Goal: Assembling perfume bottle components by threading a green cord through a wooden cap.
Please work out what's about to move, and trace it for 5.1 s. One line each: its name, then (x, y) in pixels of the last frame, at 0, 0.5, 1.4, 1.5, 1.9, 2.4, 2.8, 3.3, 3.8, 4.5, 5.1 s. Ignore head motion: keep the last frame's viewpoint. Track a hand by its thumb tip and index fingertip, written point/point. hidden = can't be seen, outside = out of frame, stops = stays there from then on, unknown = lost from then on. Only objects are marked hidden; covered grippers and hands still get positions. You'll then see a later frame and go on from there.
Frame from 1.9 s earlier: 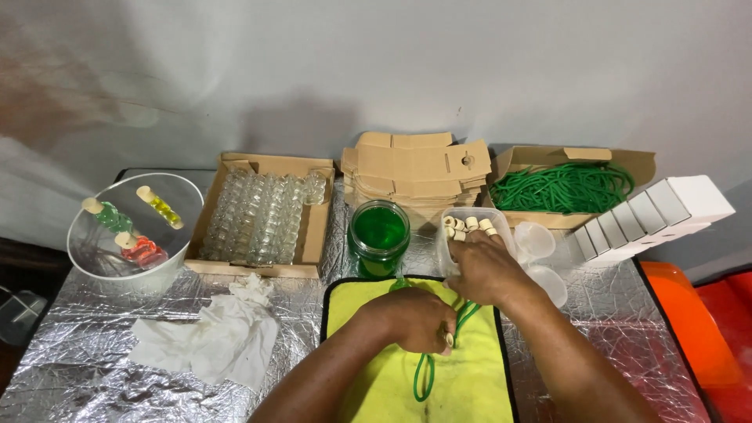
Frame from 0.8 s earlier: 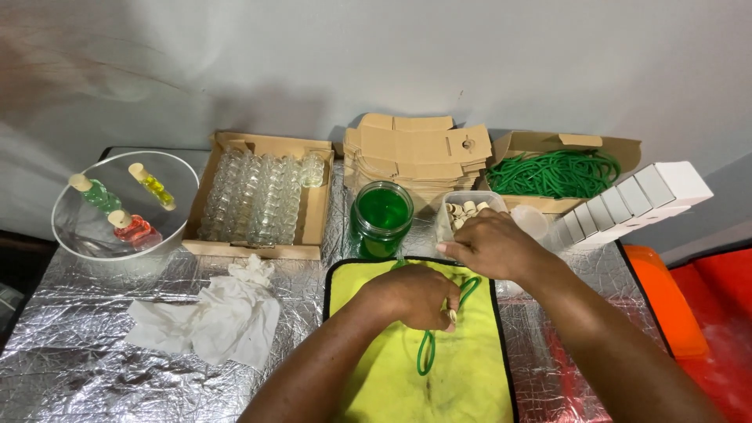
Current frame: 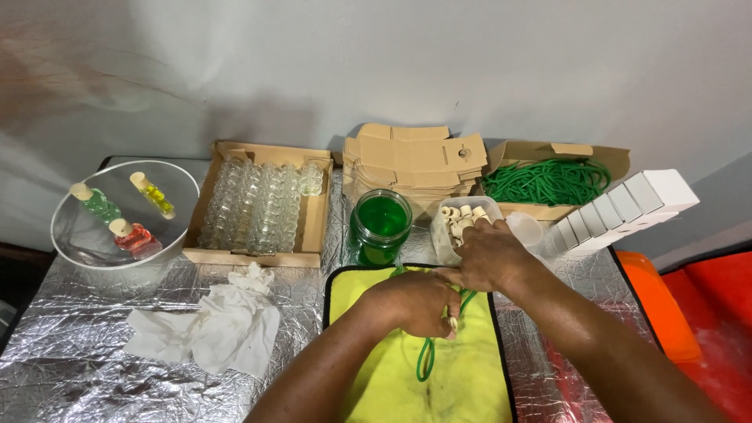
green cord: (429, 345) (428, 346) (427, 346) (427, 348) (427, 347) (427, 346) (435, 339) (437, 335) (436, 334) (444, 312) (451, 292)
wooden bottle cap: (452, 323) (452, 322) (453, 323) (454, 325) (454, 324) (453, 320) (462, 301) (462, 295) (459, 292) (466, 250) (474, 248)
left hand: (450, 327)/(453, 323) (447, 328)/(449, 322) (451, 330)/(454, 323) (451, 331)/(454, 324) (451, 330)/(455, 322) (447, 326)/(451, 319) (459, 311)/(465, 298) (461, 303)/(462, 291) (458, 302)/(458, 290) (471, 266)/(468, 242) (477, 261)/(479, 239)
right hand: (439, 274)/(467, 263) (448, 270)/(464, 262) (442, 272)/(461, 260) (440, 274)/(461, 260) (441, 272)/(461, 259) (431, 251)/(463, 260) (452, 249)/(476, 268) (462, 260)/(463, 256) (461, 261)/(457, 250) (450, 324)/(448, 319) (429, 303)/(438, 250)

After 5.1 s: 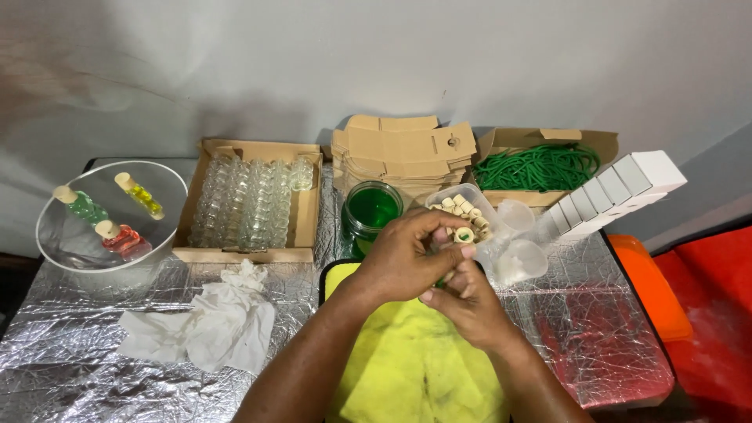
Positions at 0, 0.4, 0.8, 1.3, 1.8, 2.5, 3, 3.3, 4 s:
green cord: (443, 280) (475, 280) (452, 319) (452, 305) stops
wooden bottle cap: (464, 235) (439, 249) (412, 278) (383, 309) stops
left hand: (467, 248)/(468, 226) (442, 262)/(439, 251) (430, 315)/(422, 293) (439, 308)/(442, 313) (437, 311)/(441, 312) (449, 315)/(448, 299) (446, 313)/(447, 304) (449, 312)/(448, 303) (436, 304)/(441, 288)
right hand: (421, 292)/(430, 239) (510, 315)/(499, 291) (493, 327)/(483, 313) (453, 313)/(452, 294) (460, 304)/(457, 286) (455, 308)/(448, 295) (456, 306)/(448, 292) (460, 304)/(448, 289) (471, 289)/(459, 285)

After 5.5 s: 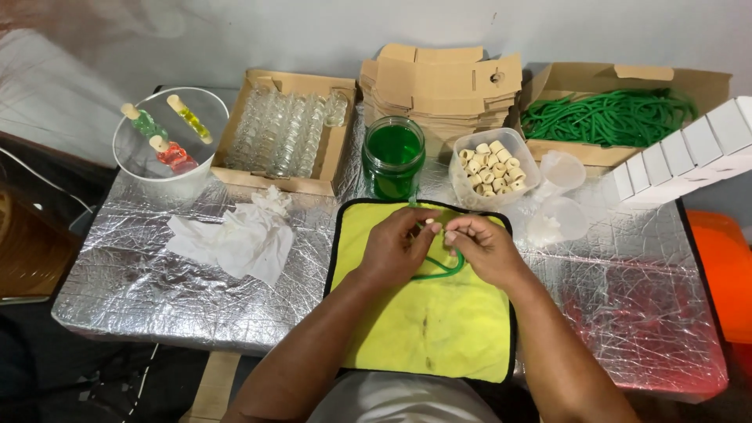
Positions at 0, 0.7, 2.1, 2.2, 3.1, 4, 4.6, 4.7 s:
small wooden bead: (429, 221) hidden (399, 218) (400, 217) (399, 218) (400, 220) (395, 215) (394, 216)
clear plastic tub of wooden caps: (492, 168) (492, 168) (492, 168) (492, 168) (492, 168) (513, 168) (523, 163) (523, 163)
small translucent measuring cup: (560, 174) (560, 174) (560, 174) (560, 174) (575, 171) (582, 171) stops
left hand: (436, 224)/(438, 214) (412, 213)/(416, 209) (407, 220)/(410, 214) (407, 219)/(411, 214) (408, 221)/(411, 215) (408, 221)/(410, 213) (403, 216)/(405, 205) (403, 219)/(405, 208)
right hand: (450, 238)/(446, 229) (490, 205)/(493, 193) (558, 199)/(577, 187) (555, 196)/(568, 179) (565, 187)/(571, 182) (524, 195)/(528, 190) (472, 229)/(470, 223) (477, 238)/(484, 235)

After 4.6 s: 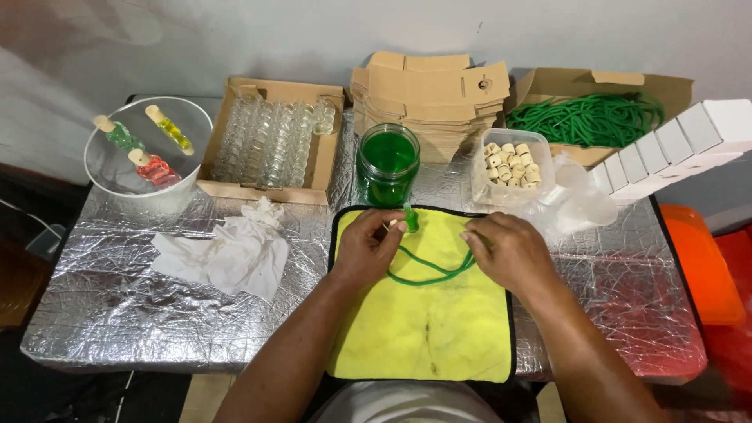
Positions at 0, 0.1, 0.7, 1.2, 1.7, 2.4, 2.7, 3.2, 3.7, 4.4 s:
green cord: (437, 275) (436, 272) (437, 272) (437, 242) (442, 233) (449, 220) stops
small wooden bead: (394, 223) (393, 224) (401, 231) (405, 222) (444, 193) stops
left hand: (402, 224)/(404, 213) (402, 227)/(404, 216) (407, 233)/(412, 224) (414, 227)/(418, 216) (452, 194)/(457, 182) (441, 195)/(446, 184) (442, 197)/(447, 185) (443, 199)/(447, 187) (444, 198)/(446, 188) (441, 195)/(446, 197)
right hand: (469, 234)/(466, 227) (474, 242)/(480, 239) (457, 256)/(467, 255) (454, 205)/(449, 204) (444, 196)/(441, 179) (461, 195)/(463, 182) (458, 195)/(457, 187) (458, 191)/(455, 187) (456, 191)/(454, 182) (450, 194)/(448, 182)

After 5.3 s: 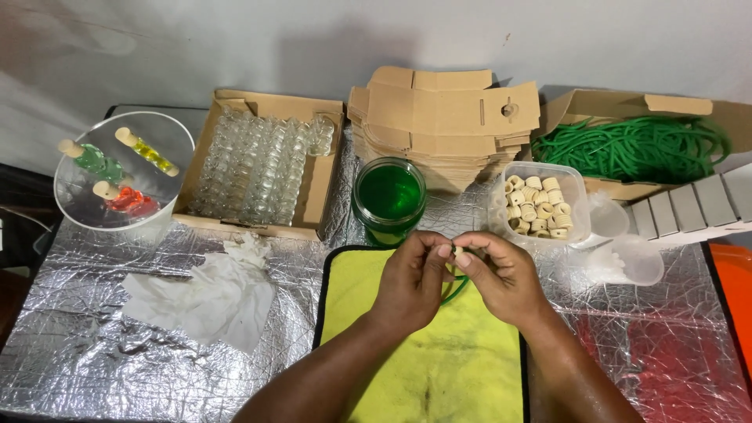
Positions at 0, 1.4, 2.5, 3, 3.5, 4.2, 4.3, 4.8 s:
green cord: (455, 287) (449, 306) (466, 330) (474, 321) (467, 315) (472, 287) (472, 286) (468, 278)
wooden bottle cap: hidden (412, 311) hidden hidden hidden (458, 354) (472, 355) (482, 346)
small wooden bead: (458, 250) hidden hidden hidden hidden (473, 282) stops
left hand: (442, 247)/(447, 248) (453, 262)/(453, 249) (484, 289)/(487, 280) (481, 261)/(477, 261) (476, 258)/(478, 256) (446, 228)/(454, 229) (444, 224)/(450, 226) (431, 211)/(438, 212)
right hand: (459, 257)/(453, 241) (466, 261)/(451, 264) (481, 280)/(466, 280) (486, 277)/(472, 279) (480, 277)/(461, 279) stops

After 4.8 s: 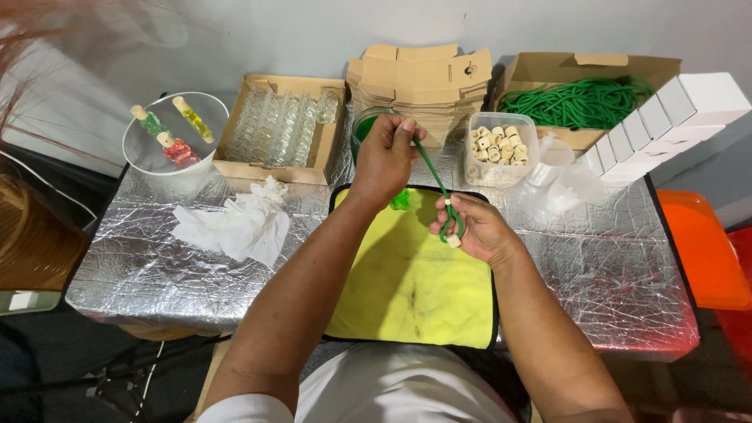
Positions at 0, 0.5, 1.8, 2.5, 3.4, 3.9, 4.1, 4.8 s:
green cord: (441, 187) (433, 175) (427, 173) (444, 191) (449, 211) (443, 209) (440, 206) (438, 197)
wooden bottle cap: (454, 241) (457, 231) (455, 228) (457, 228) (457, 223) (459, 224) (458, 225) (459, 218)
left hand: (405, 122)/(412, 127) (398, 108)/(403, 114) (379, 105)/(383, 107) (433, 201)/(442, 191) (439, 206)/(458, 184) (435, 205)/(429, 203) (432, 199)/(431, 201) (424, 200)/(427, 183)

